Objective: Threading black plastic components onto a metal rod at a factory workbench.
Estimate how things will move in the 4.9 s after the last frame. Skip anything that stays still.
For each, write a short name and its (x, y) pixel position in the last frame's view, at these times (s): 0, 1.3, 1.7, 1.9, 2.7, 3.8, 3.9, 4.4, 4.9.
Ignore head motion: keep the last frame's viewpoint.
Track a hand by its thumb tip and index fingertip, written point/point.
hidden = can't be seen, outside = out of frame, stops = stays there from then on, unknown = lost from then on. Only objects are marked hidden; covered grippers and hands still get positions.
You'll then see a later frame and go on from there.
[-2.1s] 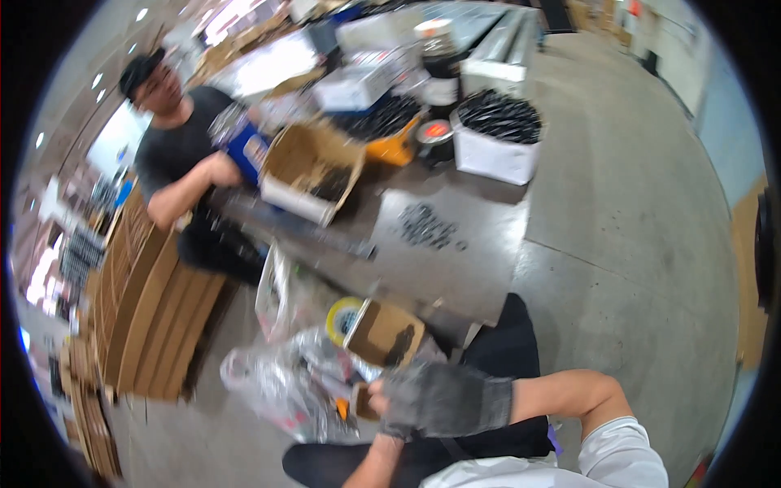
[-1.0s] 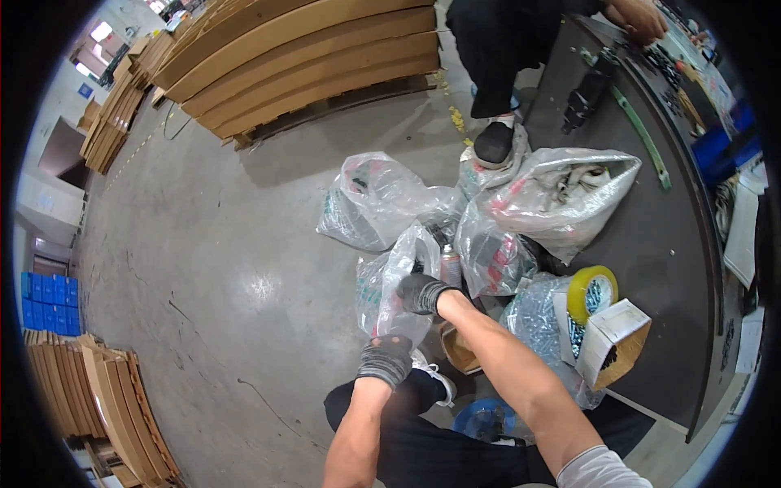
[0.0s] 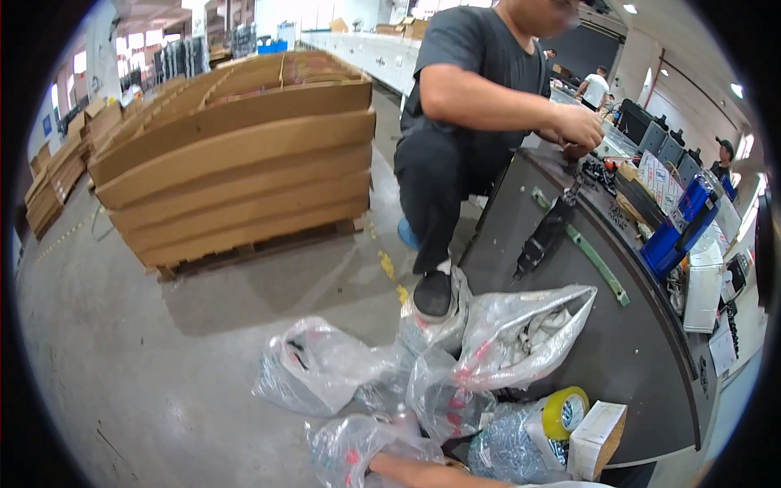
clear plastic bag of black bolts: (366, 451) hidden hidden hidden (378, 463) (367, 473) (365, 469) (354, 469) (382, 472)
handful of black bolts: hidden (610, 468) hidden (729, 335) (708, 349) stops
right hand: (333, 457)/(332, 445) (606, 474)/(595, 456) (720, 344)/(720, 340) (704, 320)/(705, 321) (679, 323)/(681, 315) (353, 482)/(354, 466) (352, 481)/(353, 462) outside/(333, 476) (364, 472)/(356, 460)

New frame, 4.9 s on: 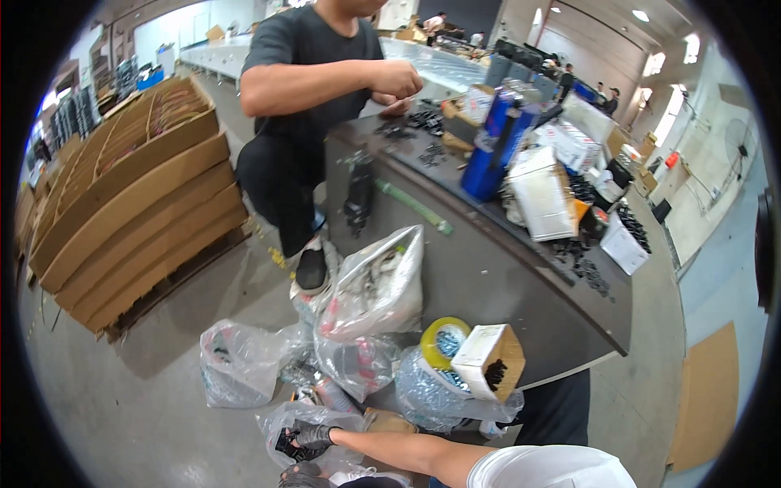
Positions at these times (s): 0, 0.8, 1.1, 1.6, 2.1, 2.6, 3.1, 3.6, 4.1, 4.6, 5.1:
clear plastic bag of black bolts: (305, 437) (296, 425) (299, 428) (294, 439) (289, 427) stops
clear plastic bag of black rings: (238, 362) (238, 362) (238, 362) (238, 362) (238, 362) (238, 362) (238, 362) (238, 362) (238, 362) (230, 384) (239, 373)
clear plastic bag of small washers: (356, 362) (356, 362) (356, 362) (356, 362) (356, 362) (356, 362) (356, 362) (338, 355) (293, 344) (293, 344) (363, 358)
handful of black bolts: (290, 442) (594, 230) (580, 239) (580, 239) (580, 239) hidden hidden hidden hidden hidden hidden
left hand: (321, 469)/(319, 468) (304, 435)/(298, 428) (331, 434)/(322, 426) (387, 440)/(376, 437) (462, 403)/(455, 395) (441, 370)/(430, 365) (483, 433)/(480, 417) (416, 457)/(416, 441) (352, 434)/(354, 423) (382, 445)/(382, 434) (406, 460)/(400, 446)
right hand: (298, 443)/(289, 435) (581, 230)/(578, 224) (546, 231)/(542, 220) (556, 208)/(547, 199) (608, 287)/(606, 282) (553, 220)/(544, 206) (509, 357)/(498, 352) (323, 374)/(320, 371) (276, 380)/(264, 367) (252, 437)/(237, 429) (372, 383)/(374, 369)

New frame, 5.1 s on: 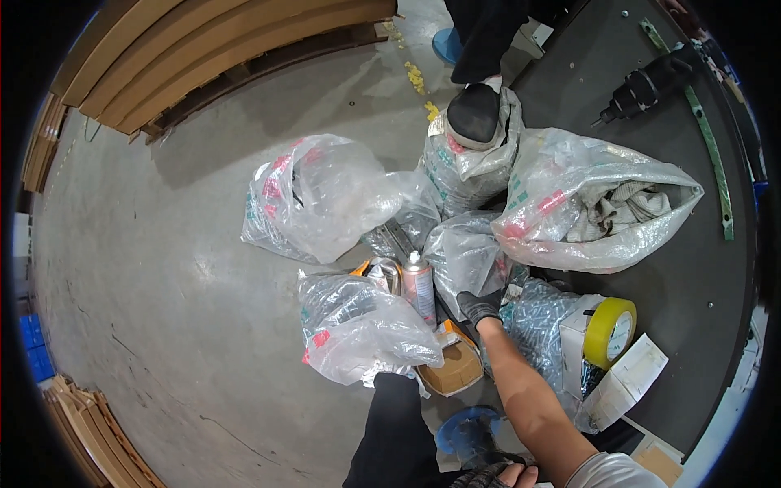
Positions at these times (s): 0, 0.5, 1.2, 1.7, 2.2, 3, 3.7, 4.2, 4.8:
clear plastic bag of small washers: (467, 262) (451, 261) (471, 257) (430, 269) (453, 274) stops
handful of small black washers: hidden hidden hidden hidden (418, 311) (737, 354) (733, 354) (731, 373) (731, 373)
left hand: (504, 487)/(502, 461) outside/(518, 463) outside/(527, 474) (498, 478)/(500, 461) (492, 459)/(475, 451) (451, 377)/(425, 365) (430, 367)/(410, 356) (626, 437)/(636, 417) (719, 364)/(723, 348)
right hand: (453, 291)/(463, 274) (426, 294)/(424, 275) (458, 270)/(467, 255) (446, 245)/(449, 239) (435, 298)/(420, 282) (728, 345)/(727, 334) (724, 348)/(729, 331) (725, 364)/(730, 358) (724, 370)/(730, 367)

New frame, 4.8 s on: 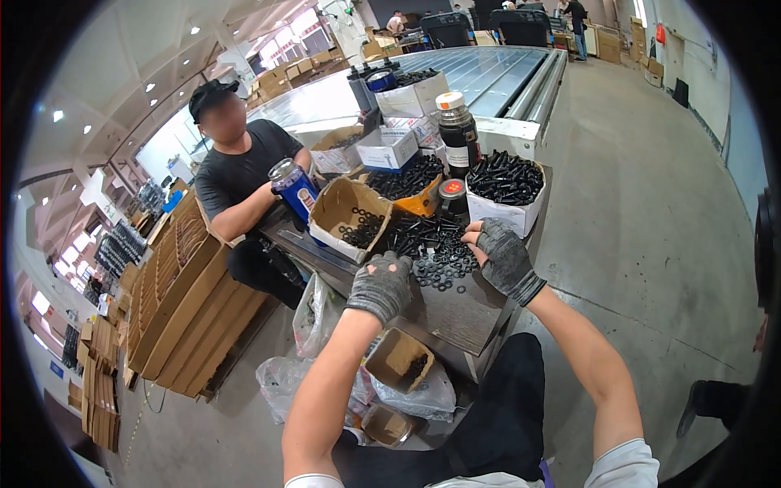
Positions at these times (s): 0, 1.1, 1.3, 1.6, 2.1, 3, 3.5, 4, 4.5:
few black bolts: (393, 248) (395, 330) (399, 354) (405, 353) (397, 354) (406, 366) stops
pinch of black washers: hidden hidden hidden hidden hidden (455, 282) (460, 291) (470, 292) (472, 286)
left hand: (403, 282)/(405, 269) (392, 337)/(389, 329) (399, 368)/(394, 362) (404, 363)/(407, 350) (391, 359)/(395, 351) (397, 368)/(401, 360) stops
right hand: (473, 247)/(468, 240) (403, 334)/(400, 310) (406, 365)/(401, 340) (411, 359)/(413, 345) (488, 268)/(484, 253) (468, 290)/(456, 278) (475, 295)/(464, 282) (477, 296)/(473, 282) (477, 293)/(473, 283)

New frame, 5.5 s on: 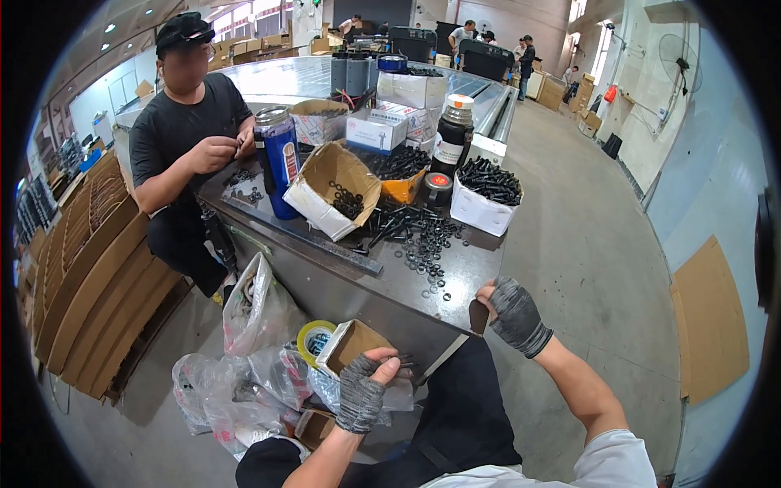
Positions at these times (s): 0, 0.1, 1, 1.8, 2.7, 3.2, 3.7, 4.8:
few black bolts: (404, 362) (404, 359) (386, 347) (380, 345) (377, 346) (383, 353) (393, 358) (402, 360)
pinch of black washers: (480, 299) (474, 310) (396, 344) (392, 343) (386, 349) hidden hidden hidden
pinch of black washers: hidden hidden hidden hidden hidden (447, 297) (442, 287) (440, 338)
left hand: (397, 363)/(396, 354) (397, 360)/(395, 351) (375, 354)/(374, 345) (367, 348)/(369, 340) (364, 348)/(365, 342) (372, 351)/(378, 345) (380, 353)/(385, 346) (390, 359)/(394, 349)
right hand: (481, 305)/(479, 298) (476, 308)/(474, 303) (404, 342)/(395, 341) (400, 347)/(396, 339) (393, 353)/(392, 344) (391, 358)/(385, 347) (452, 299)/(446, 282) (450, 336)/(449, 334)

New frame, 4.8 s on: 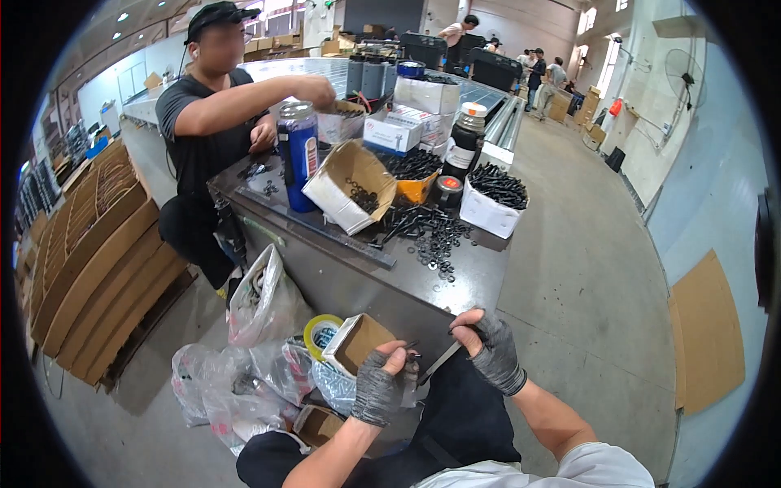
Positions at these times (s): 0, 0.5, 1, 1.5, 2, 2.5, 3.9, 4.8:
few black bolts: (411, 353) (406, 347) (407, 351) (401, 346) (404, 348) (410, 388) (375, 360) hidden
pinch of black washers: (450, 331) (408, 341) (409, 343) (409, 335) (406, 342) hidden hidden hidden
left hand: (400, 351)/(403, 342) (397, 351)/(402, 343) (400, 352)/(405, 347) (389, 348)/(396, 344) (393, 352)/(398, 346) (415, 393)/(415, 379) (387, 392)/(389, 389) (425, 382)/(426, 374)
right hand: (460, 329)/(458, 327) (421, 330)/(403, 339) (417, 335)/(407, 338) (420, 327)/(407, 327) (411, 344)/(411, 336) (419, 383)/(416, 377) (411, 367)/(394, 358) (436, 247)/(434, 234)

